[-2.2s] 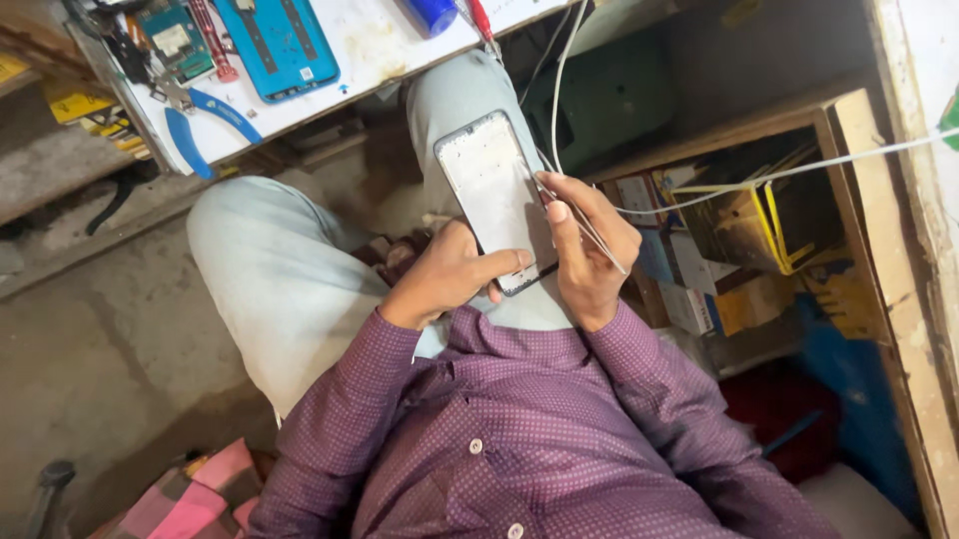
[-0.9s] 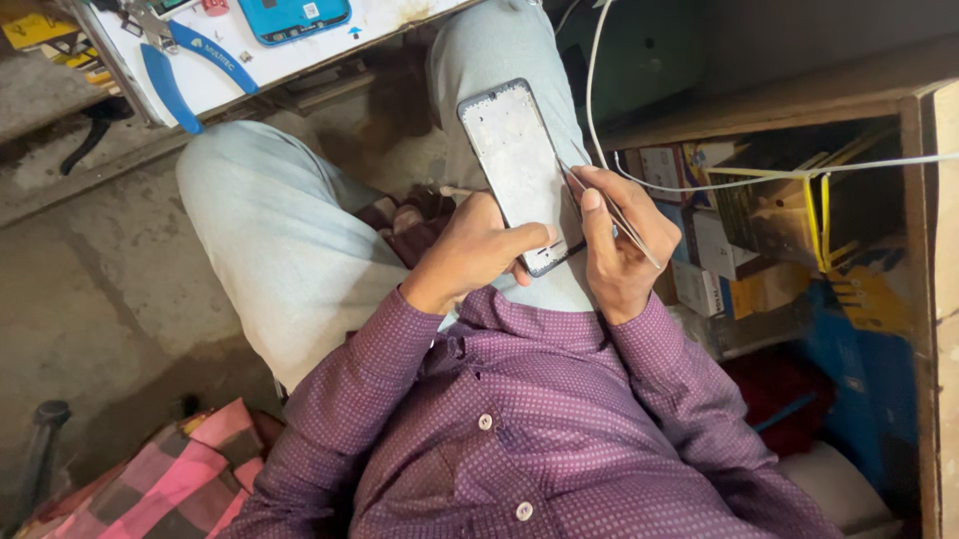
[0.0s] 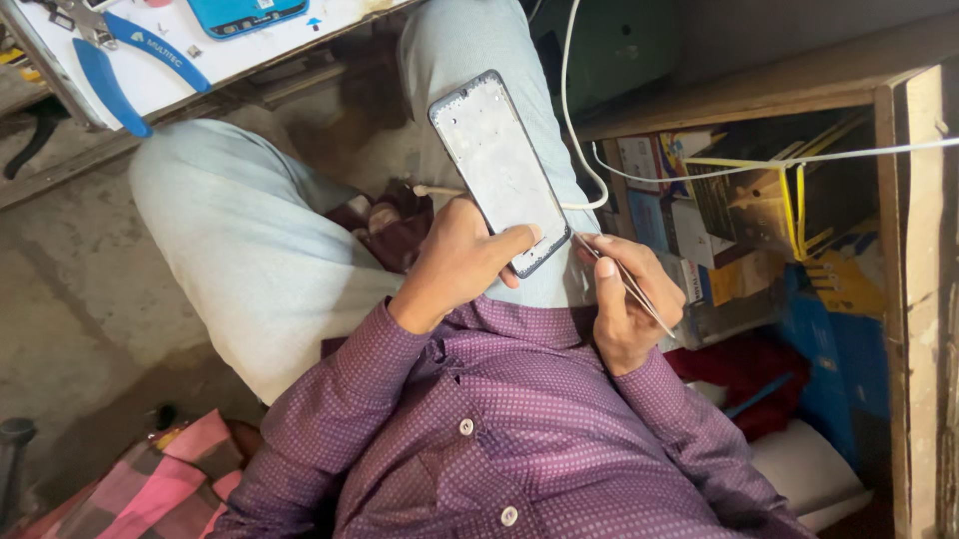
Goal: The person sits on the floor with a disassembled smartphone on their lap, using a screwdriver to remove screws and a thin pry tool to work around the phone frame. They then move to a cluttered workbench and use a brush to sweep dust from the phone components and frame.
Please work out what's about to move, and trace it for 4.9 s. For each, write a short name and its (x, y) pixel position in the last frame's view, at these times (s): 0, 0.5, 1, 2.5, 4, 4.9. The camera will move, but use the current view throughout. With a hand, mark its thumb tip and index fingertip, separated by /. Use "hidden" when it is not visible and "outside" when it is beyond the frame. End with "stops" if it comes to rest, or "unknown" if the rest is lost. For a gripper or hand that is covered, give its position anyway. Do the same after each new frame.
metal tweezers: (626, 284) (614, 284) (588, 244) (561, 142) (572, 161) (586, 138)
right hand: (608, 256)/(601, 239) (593, 249)/(591, 234) (566, 212)/(566, 197) (535, 124)/(532, 103) (552, 143)/(551, 118) (555, 124)/(562, 97)

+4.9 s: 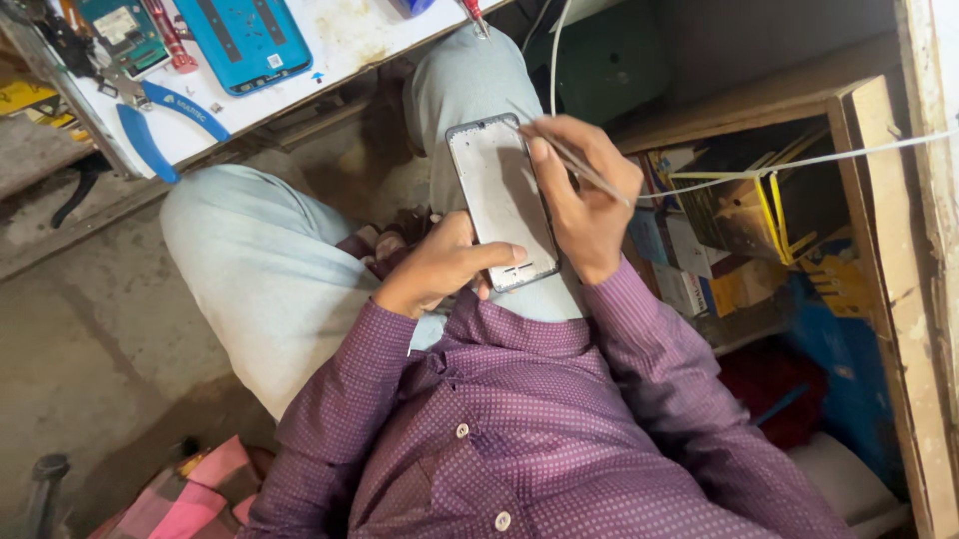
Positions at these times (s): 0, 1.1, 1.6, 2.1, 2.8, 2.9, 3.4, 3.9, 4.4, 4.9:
metal tweezers: (572, 160) (542, 152) (536, 154) (522, 145) (543, 183) (543, 183) (547, 227) (606, 224) (561, 240) (550, 236)
left hand: (520, 253)/(527, 246) (523, 251)/(529, 243) (522, 252)/(525, 240) (515, 255)/(521, 246) (511, 256)/(521, 248) (512, 257)/(522, 248) (514, 261)/(521, 249) (516, 253)/(526, 241) (486, 170)/(531, 224) (492, 172)/(529, 221)
right hand: (542, 149)/(547, 124) (511, 141)/(509, 127) (502, 146)/(500, 127) (494, 145)/(489, 126) (498, 185)/(487, 169) (501, 191)/(492, 175) (514, 223)/(501, 210) (571, 226)/(561, 212) (533, 241)/(525, 223) (520, 235)/(515, 214)

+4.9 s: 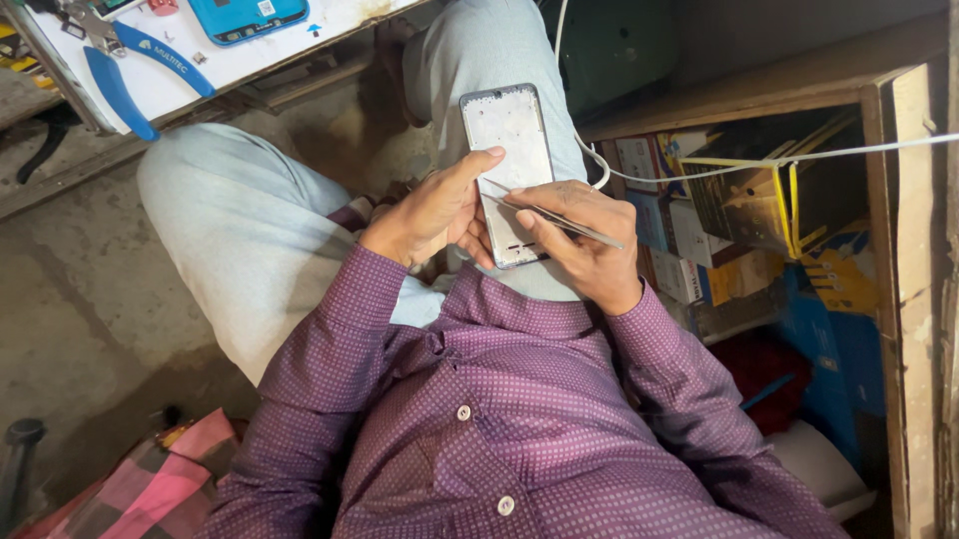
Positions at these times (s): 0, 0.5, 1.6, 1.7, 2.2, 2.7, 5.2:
smartphone frame: (511, 174) (510, 176) (505, 157) (505, 157) (512, 154) (515, 156) (415, 171)
metal tweezers: (554, 219) (559, 223) (627, 294) (619, 292) (625, 274) (620, 273) outside
left hand: (496, 148)/(530, 201) (498, 152)/(527, 198) (522, 205)/(524, 205) (522, 205)/(524, 203) (525, 201)/(525, 197) (530, 204)/(525, 204) (450, 178)/(468, 169)
right hand: (523, 215)/(519, 193) (526, 224)/(519, 203) (598, 278)/(596, 261) (591, 279)/(589, 263) (595, 265)/(591, 251) (590, 261)/(582, 248) unknown

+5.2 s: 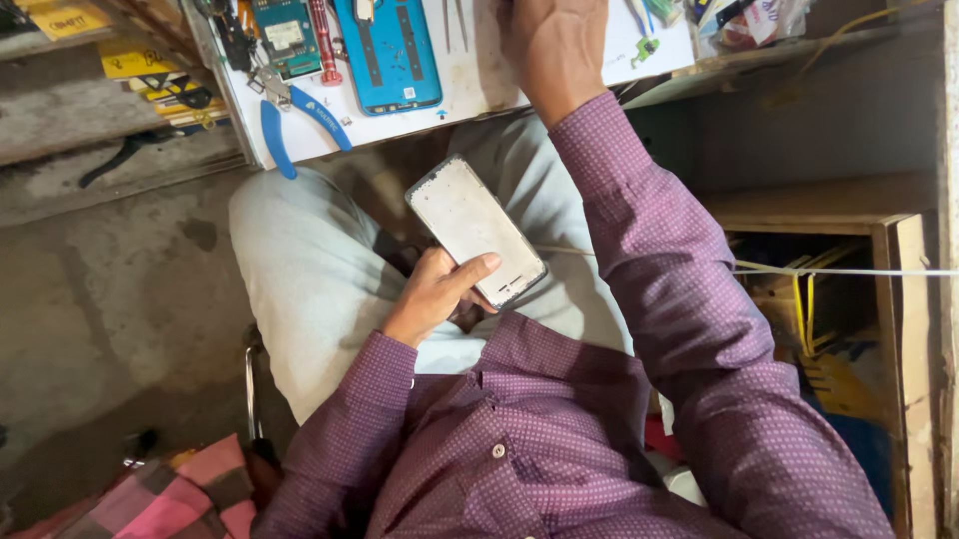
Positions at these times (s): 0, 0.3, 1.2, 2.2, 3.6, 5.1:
smartphone frame: (477, 234) (465, 224) (541, 223) (552, 236) (556, 249) (553, 252)
blue-handled screwdriver tool: hidden hidden (652, 366) (647, 366) (634, 327) (623, 299)
left hand: (509, 244)/(521, 238) (492, 240)/(503, 234) (557, 259)/(556, 261) (565, 270)/(558, 281) (568, 285)/(566, 291) (565, 288)/(562, 293)

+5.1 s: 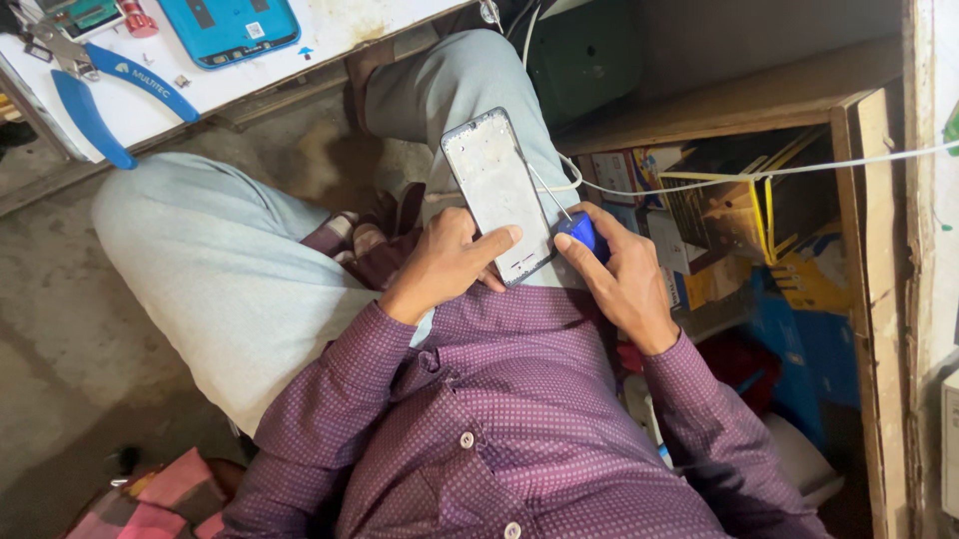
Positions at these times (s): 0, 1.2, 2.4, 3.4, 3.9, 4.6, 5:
smartphone frame: (498, 195) (507, 206) (538, 252) (524, 258) (520, 264) (498, 236) (497, 235)
blue-handled screwdriver tool: (578, 234) (603, 247) (618, 187) (589, 182) (581, 184) (606, 272) (581, 295)
left hand: (516, 233)/(515, 238) (520, 245)/(523, 246) (536, 280)/(523, 264) (516, 211)/(517, 187) (514, 213)/(517, 198) (478, 192)/(474, 191) (473, 191)/(468, 193)
right hand: (560, 239)/(573, 211) (582, 228)/(577, 217) (574, 201)/(602, 161) (545, 198)/(568, 158) (538, 203)/(560, 165) (589, 276)/(588, 232) (567, 306)/(578, 267)

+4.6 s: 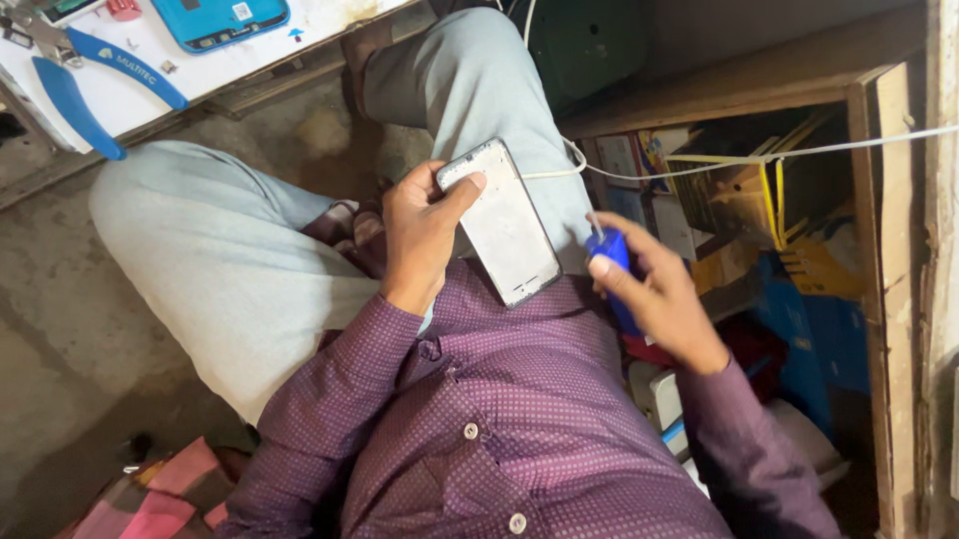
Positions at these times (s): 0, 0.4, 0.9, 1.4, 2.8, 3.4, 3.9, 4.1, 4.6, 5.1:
smartphone frame: (501, 223) (499, 222) (510, 233) (509, 234) (504, 250) (504, 251) (504, 252) (503, 251) (491, 255) (480, 259)
blue-handled screwdriver tool: (610, 259) (585, 282) (580, 257) (580, 258) (585, 250) (582, 251) (586, 247) (612, 250) (599, 246) (617, 245)
left hand: (479, 179)/(475, 177) (474, 177)/(469, 180) (490, 188)/(485, 186) (490, 189)/(486, 188) (494, 202)/(486, 206) (495, 202)/(488, 204) (495, 204)/(489, 203) (496, 203)/(492, 200) (548, 427)/(540, 405) (494, 202)/(497, 202)
right hand: (593, 263)/(592, 218) (571, 294)/(582, 254) (566, 269)/(578, 231) (568, 268)/(580, 233) (568, 262)/(579, 224) (566, 262)/(577, 224) (572, 256)/(582, 220) (598, 237)/(592, 208) (587, 241)/(584, 206) (603, 260)/(616, 212)

